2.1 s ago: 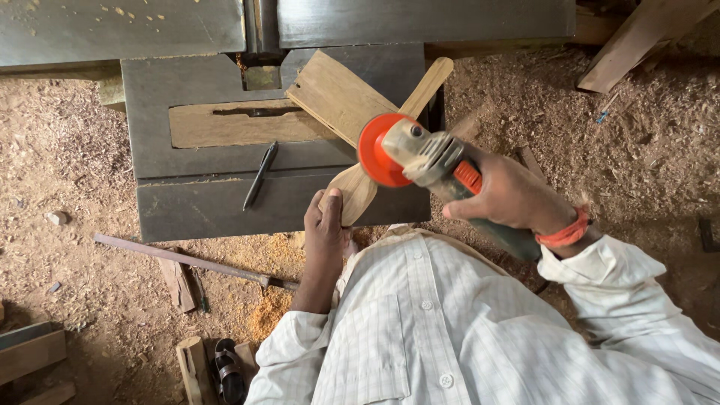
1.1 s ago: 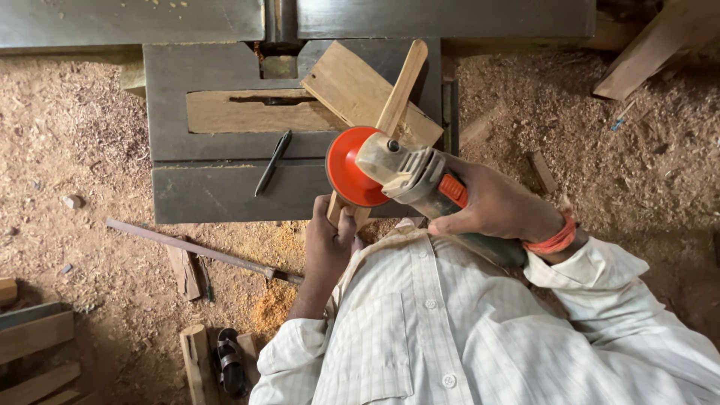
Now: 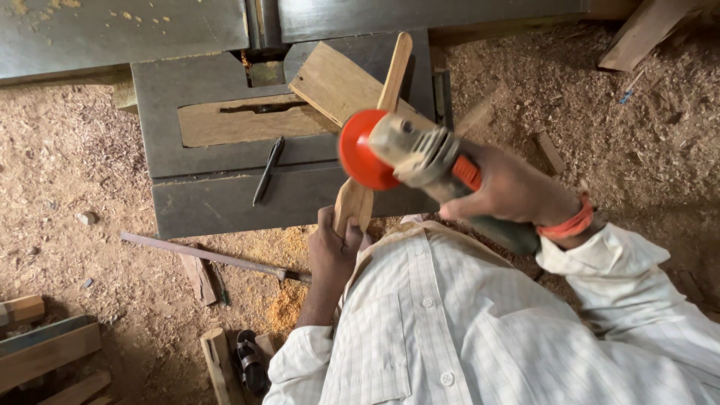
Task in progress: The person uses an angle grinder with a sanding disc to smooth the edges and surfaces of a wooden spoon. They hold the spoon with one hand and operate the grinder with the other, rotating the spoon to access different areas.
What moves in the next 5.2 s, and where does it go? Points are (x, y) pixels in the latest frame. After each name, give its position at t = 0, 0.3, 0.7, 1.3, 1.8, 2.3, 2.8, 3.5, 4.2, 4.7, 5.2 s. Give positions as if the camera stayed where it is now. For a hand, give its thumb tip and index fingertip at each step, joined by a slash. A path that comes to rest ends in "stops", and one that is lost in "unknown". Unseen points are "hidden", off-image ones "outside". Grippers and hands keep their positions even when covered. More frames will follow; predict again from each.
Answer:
angle grinder with orange disc: (436, 171) (428, 180) (449, 132) (448, 167) (462, 129) (518, 121) (551, 157) (456, 185) (422, 190) (437, 165) (459, 161)
wooden spoon: (384, 110) (384, 118) (373, 146) (366, 176) (374, 147) (369, 135) (377, 120) (398, 117) (392, 132) (413, 104) (372, 166)
left hand: (355, 216)/(341, 210) (356, 218)/(342, 211) (360, 222)/(342, 214) (361, 232)/(343, 219) (361, 236)/(344, 226) (336, 210)/(340, 209) (349, 204)/(329, 164) (351, 198)/(338, 188) (349, 203)/(338, 199) (353, 203)/(341, 196) (353, 204)/(343, 195)
right hand: (442, 215)/(429, 165) (435, 218)/(422, 154) (449, 170)/(444, 118) (453, 208)/(441, 147) (462, 171)/(458, 112) (504, 152)/(505, 110) (538, 187)/(542, 139) (458, 230)/(446, 164) (433, 233)/(415, 158) (442, 206)/(436, 129) (458, 204)/(452, 144)

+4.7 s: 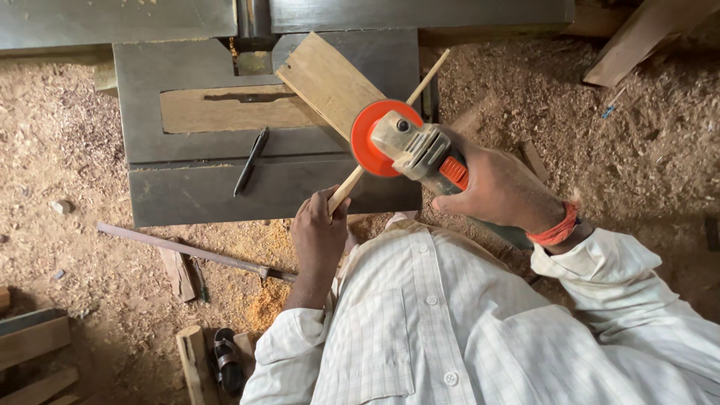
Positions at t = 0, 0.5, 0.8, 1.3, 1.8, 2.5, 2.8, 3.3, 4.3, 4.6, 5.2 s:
angle grinder with orange disc: (433, 163) (455, 160) (427, 184) (440, 158) (490, 106) (461, 169) (499, 111) (478, 168) (562, 115) (553, 160) (510, 177)
wooden spoon: (411, 101) (367, 162) (397, 121) (367, 166) (381, 133) (370, 159) (384, 139) (379, 145) (384, 141) (379, 119) (388, 124)
left hand: (346, 199)/(335, 191) (346, 200)/(336, 190) (344, 202)/(337, 189) (341, 213)/(338, 189) (341, 214)/(337, 187) (337, 215)/(334, 192) (338, 218)/(334, 194) (338, 210)/(334, 189) (330, 211)/(332, 177) (330, 194)/(313, 148) (337, 186)/(322, 174)
right hand: (436, 204)/(433, 126) (453, 203)/(449, 142) (433, 227)/(419, 147) (441, 200)/(444, 119) (480, 144)/(491, 79) (465, 205)/(456, 132) (492, 152)/(498, 102) (477, 213)/(470, 155) (544, 143)/(554, 105) (540, 195)/(544, 156) (499, 221)/(499, 170)

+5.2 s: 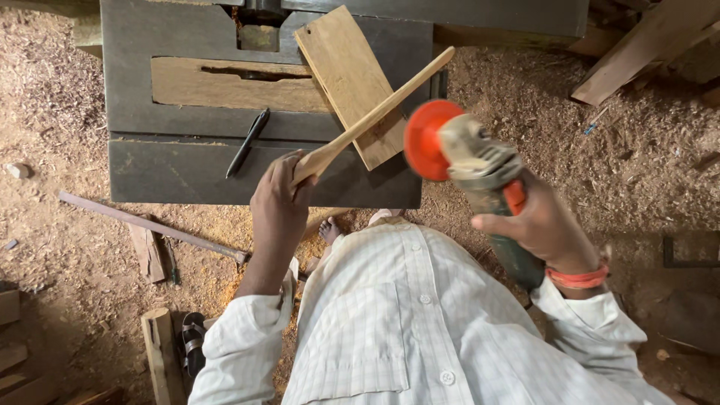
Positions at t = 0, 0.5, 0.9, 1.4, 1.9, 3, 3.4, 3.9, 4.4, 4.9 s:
angle grinder with orange disc: (486, 182) (429, 179) (491, 130) (433, 180) (510, 122) (461, 164) (522, 119) (555, 165) (521, 190) (513, 206)
wooden spoon: (371, 118) (392, 106) (375, 134) (348, 160) (382, 132) (374, 145) (387, 132) (354, 106) (348, 100) (365, 109)
left hand: (314, 177)/(300, 163) (314, 193)/(309, 181) (316, 198)/(310, 180) (317, 196)/(310, 180) (316, 201)/(311, 182) (318, 202)/(315, 180) (316, 204)/(311, 183) (310, 187)/(308, 179) (350, 198)/(298, 148) (325, 173)/(305, 161)
right hand: (473, 224)/(476, 174) (428, 220)/(431, 140) (480, 169)/(493, 120) (436, 216)/(437, 147) (496, 157)/(507, 113) (455, 202)/(461, 134) (507, 156)/(517, 114) (535, 191)/(545, 155) (503, 216)/(514, 178) (494, 233)/(506, 188)

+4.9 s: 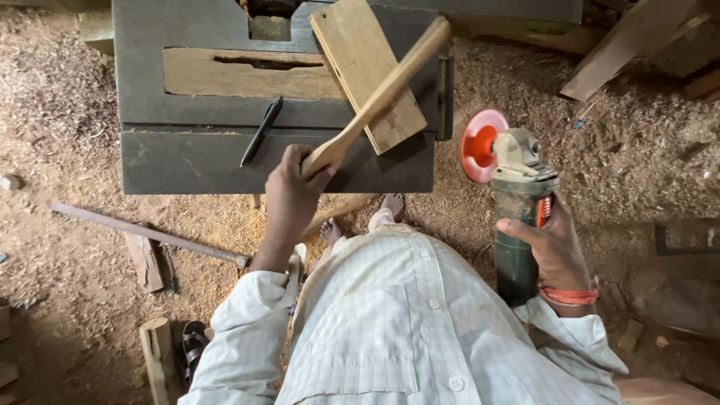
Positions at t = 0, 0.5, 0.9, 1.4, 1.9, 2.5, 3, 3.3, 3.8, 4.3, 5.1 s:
angle grinder with orange disc: (520, 197) (432, 174) (431, 170) (483, 142) (550, 113) (451, 179) (497, 150) (524, 131) (467, 180) (522, 141) (507, 154)
wooden spoon: (375, 104) (413, 102) (408, 104) (394, 121) (391, 128) (406, 112) (391, 136) (393, 135) (381, 145) (395, 136) (393, 139)
left hand: (334, 166)/(313, 155) (337, 167)/(324, 153) (334, 167)/(325, 157) (334, 173)/(328, 162) (333, 180)/(327, 167) (325, 192)/(326, 171) (325, 198)/(327, 175) (325, 198)/(327, 175) (329, 198)/(330, 177) (331, 199)/(331, 178) (322, 199)/(326, 177)
right hand: (502, 223)/(513, 180) (428, 216)/(431, 155) (429, 210)/(433, 131) (475, 178)/(488, 115) (532, 141)/(550, 105) (456, 218)/(453, 142) (489, 187)/(494, 139) (510, 161)/(519, 121) (468, 215)/(469, 158) (507, 173)/(514, 134) (494, 191)/(502, 143)

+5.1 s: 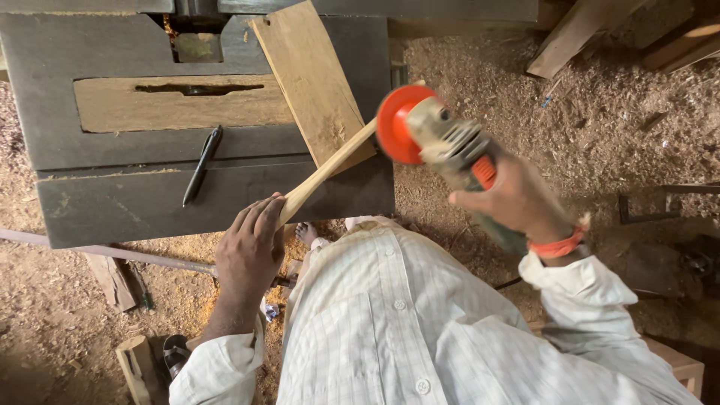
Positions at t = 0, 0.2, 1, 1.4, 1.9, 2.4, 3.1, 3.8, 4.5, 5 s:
angle grinder with orange disc: (464, 160) (486, 137) (498, 173) (416, 198) (431, 166) (491, 121) (440, 201) (398, 212) (481, 145) (425, 198)
wooden spoon: (347, 151) (344, 153) (342, 145) (322, 164) (336, 152) (336, 149) (339, 152) (355, 140) (338, 161) (320, 165)
left hand: (278, 221)/(278, 198) (282, 219)/(278, 198) (304, 227)/(275, 183) (289, 224)/(273, 178) (281, 223)/(272, 187) (278, 223)/(267, 186) (291, 230)/(269, 187) (286, 228)/(270, 186) (276, 233)/(273, 192) (281, 229)/(278, 206)
right hand: (453, 200)/(458, 148) (472, 175)/(477, 134) (483, 206)/(486, 160) (414, 237)/(413, 168) (426, 205)/(427, 139) (476, 155)/(483, 117) (436, 240)/(436, 176) (406, 252)/(399, 165) (469, 177)/(476, 139) (426, 243)/(416, 178)

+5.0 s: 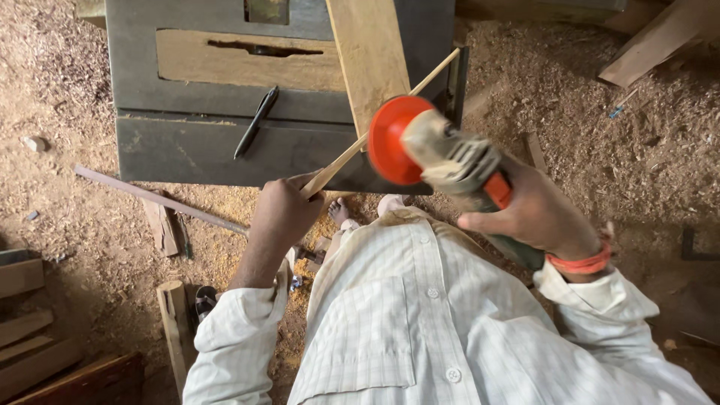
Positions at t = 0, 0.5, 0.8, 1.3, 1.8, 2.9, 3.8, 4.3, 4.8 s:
angle grinder with orange disc: (467, 180) (417, 186) (454, 163) (522, 116) (445, 185) (528, 88) (506, 132) (463, 171) (505, 122)
wooden spoon: (364, 138) (392, 116) (366, 147) (381, 137) (392, 108) (372, 139) (366, 145) (362, 150) (368, 151)
left hand: (318, 195)/(318, 173) (315, 198)/(322, 165) (316, 198)/(325, 168) (321, 204)/(324, 179) (337, 205)/(328, 215) (336, 211)/(320, 220) (322, 218)/(309, 202) stops
right hand: (461, 226)/(460, 159) (421, 226)/(418, 138) (445, 204)/(456, 124) (504, 152)/(520, 106) (449, 226)/(446, 155) (508, 124)/(524, 81) (492, 172)/(503, 126) (465, 208)/(473, 130) (493, 158)/(508, 99)

